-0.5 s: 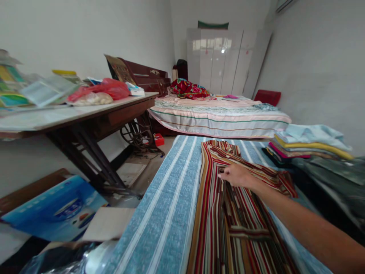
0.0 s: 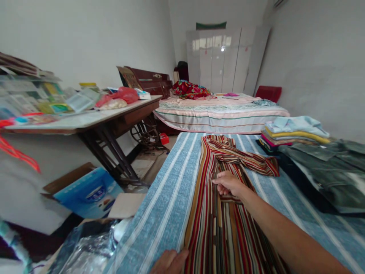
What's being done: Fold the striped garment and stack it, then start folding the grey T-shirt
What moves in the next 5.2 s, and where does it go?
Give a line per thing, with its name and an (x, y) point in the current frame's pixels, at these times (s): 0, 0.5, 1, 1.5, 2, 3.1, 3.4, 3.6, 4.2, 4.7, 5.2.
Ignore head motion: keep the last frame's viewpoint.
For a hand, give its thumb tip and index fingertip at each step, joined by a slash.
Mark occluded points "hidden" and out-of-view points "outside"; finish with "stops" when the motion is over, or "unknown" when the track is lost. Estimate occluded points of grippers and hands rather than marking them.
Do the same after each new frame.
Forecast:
right hand: (212, 181)/(218, 183) (216, 185)/(218, 182) (221, 202)/(222, 187) (222, 233)/(216, 222) (230, 257)/(219, 240) outside outside outside outside (244, 260)/(238, 268) (242, 257)/(239, 238)

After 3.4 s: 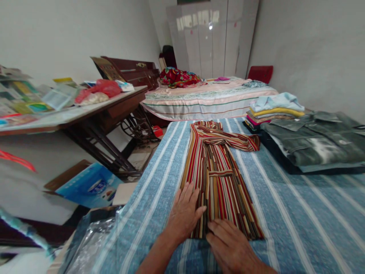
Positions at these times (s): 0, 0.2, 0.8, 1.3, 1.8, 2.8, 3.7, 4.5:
left hand: (202, 207)/(200, 190) (210, 210)/(211, 193) (198, 248)/(206, 233) (201, 226)/(204, 223) (202, 207)/(200, 210) (190, 169)/(193, 168) (191, 161)/(194, 161) (184, 221)/(191, 228)
right hand: (214, 243)/(207, 239) (220, 247)/(207, 234) (220, 241)/(210, 232) (219, 216)/(214, 222) (219, 215)/(217, 203) (210, 172)/(211, 167) (211, 167)/(211, 163) (222, 229)/(219, 229)

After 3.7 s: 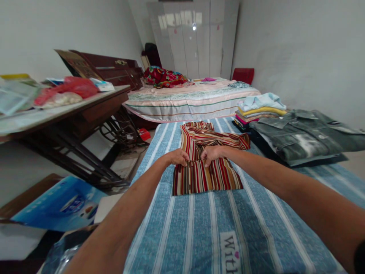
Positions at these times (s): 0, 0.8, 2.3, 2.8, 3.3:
red and brown striped garment: (205, 155) (210, 162) (208, 162) (210, 161) hidden
left hand: (185, 166)/(188, 165) (183, 235)/(192, 241) (187, 246)/(188, 249) (207, 221)/(212, 209) (216, 231)/(213, 202)
right hand: (206, 170)/(206, 165) (224, 236)/(221, 236) (220, 216)/(218, 223) (200, 161)/(204, 167) unknown

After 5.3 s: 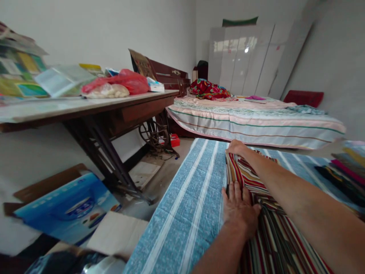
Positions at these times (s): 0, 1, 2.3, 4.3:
red and brown striped garment: (277, 232) (273, 227) (275, 227) (258, 215)
left hand: (260, 203)/(246, 187) (264, 206)/(246, 188) (261, 203)/(244, 186) (238, 156)/(235, 154)
right hand: (225, 149)/(229, 149) (224, 152)/(226, 153) (226, 161)/(226, 158) (353, 267)/(335, 255)

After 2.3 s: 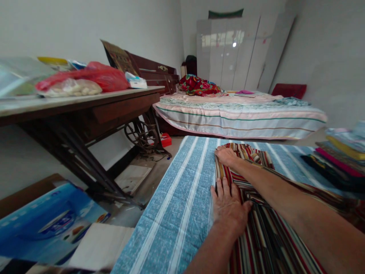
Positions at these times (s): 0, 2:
red and brown striped garment: (265, 221) (249, 211)
left hand: (251, 200)/(234, 183) (227, 153)/(225, 151)
right hand: (216, 159)/(216, 156) (338, 254)/(322, 245)

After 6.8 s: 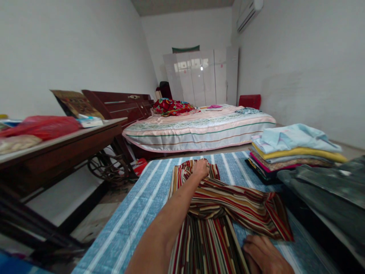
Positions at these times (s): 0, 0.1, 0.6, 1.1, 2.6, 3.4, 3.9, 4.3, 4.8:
red and brown striped garment: (206, 227) (207, 228) (205, 232) (207, 239) (211, 249) (211, 247) (210, 247) (211, 248) (210, 241)
left hand: (206, 168)/(206, 167) (207, 166)/(207, 165) (182, 189)/(186, 189) (182, 214)/(186, 213) (196, 243)/(195, 232) (191, 233)/(193, 233) (187, 231)/(193, 234) (190, 220)/(193, 226) (195, 216)/(194, 224)
right hand: (254, 250)/(243, 249) (252, 252)/(243, 250) (274, 236)/(272, 217) (273, 238)/(269, 229) (195, 220)/(197, 224) (198, 212)/(200, 219) (195, 219)/(198, 222) (195, 223)/(196, 226) (257, 202)/(265, 201)

